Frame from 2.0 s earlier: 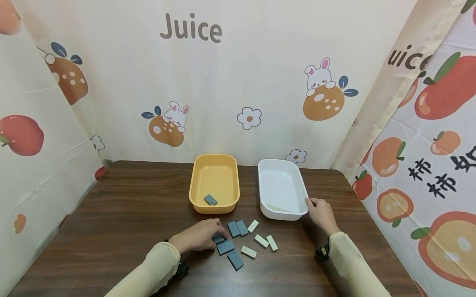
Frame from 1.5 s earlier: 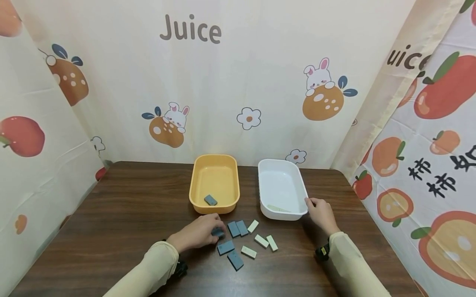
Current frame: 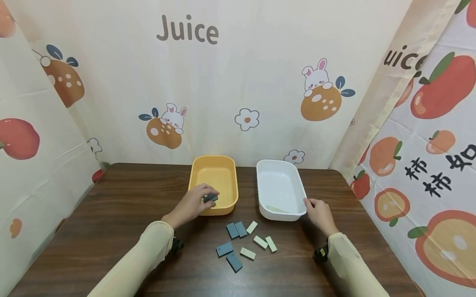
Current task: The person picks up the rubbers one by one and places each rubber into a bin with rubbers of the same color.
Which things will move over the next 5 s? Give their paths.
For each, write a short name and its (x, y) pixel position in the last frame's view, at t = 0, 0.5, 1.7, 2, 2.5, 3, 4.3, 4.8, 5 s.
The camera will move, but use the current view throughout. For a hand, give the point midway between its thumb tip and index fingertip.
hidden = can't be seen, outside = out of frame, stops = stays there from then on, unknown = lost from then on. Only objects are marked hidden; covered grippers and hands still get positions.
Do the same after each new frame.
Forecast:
left hand: (215, 200) (218, 198) (222, 201) (221, 201) (218, 193) (213, 192) (191, 191) stops

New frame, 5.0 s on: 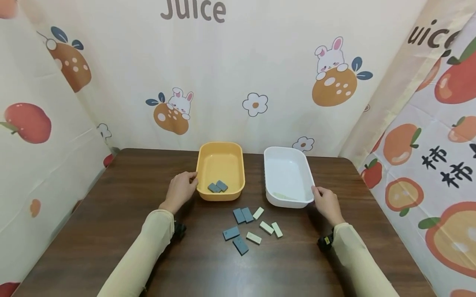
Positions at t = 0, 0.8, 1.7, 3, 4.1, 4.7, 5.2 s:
pale cream rubber: (277, 229) (277, 229) (277, 229) (277, 230) (277, 229) (276, 223) (277, 214)
right hand: (314, 190) (315, 190) (299, 200) (275, 237) (276, 234) (274, 227) (276, 217)

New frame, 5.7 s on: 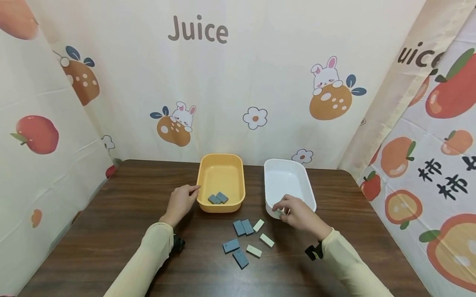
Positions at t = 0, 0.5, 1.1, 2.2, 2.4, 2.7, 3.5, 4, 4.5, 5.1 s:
pale cream rubber: (280, 214) (282, 207) (287, 202) (289, 206) stops
right hand: (278, 215) (281, 210) (287, 203) (290, 206) (289, 207) (289, 202) (310, 190) (315, 197) (315, 202) (315, 203)

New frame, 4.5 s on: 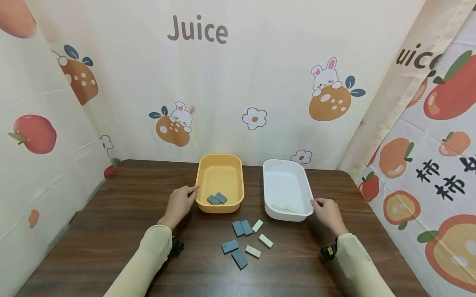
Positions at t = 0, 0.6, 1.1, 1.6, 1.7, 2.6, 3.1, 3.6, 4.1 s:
left hand: (197, 190) (197, 190) (198, 190) (199, 191) (200, 191) (213, 200) (223, 210) (230, 224) (234, 238)

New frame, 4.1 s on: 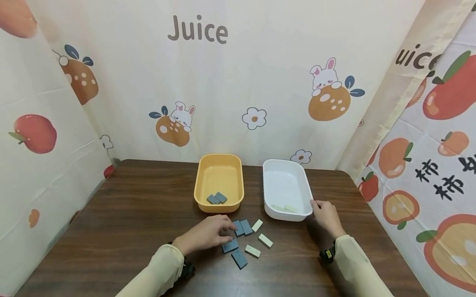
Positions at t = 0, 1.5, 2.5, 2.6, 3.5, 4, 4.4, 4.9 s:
blue-gray rubber: (231, 246) (231, 245) (231, 238) (231, 236) (230, 211) (222, 196) (219, 194) (225, 194)
left hand: (234, 238) (232, 250) (235, 241) (235, 239) (232, 212) (224, 198) (221, 194) (227, 195)

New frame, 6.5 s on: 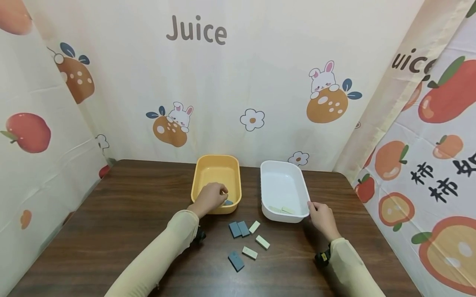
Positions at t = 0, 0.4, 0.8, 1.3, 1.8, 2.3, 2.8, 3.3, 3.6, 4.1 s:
left hand: (227, 196) (224, 194) (220, 194) (215, 194) (208, 191) (200, 191) (194, 191) stops

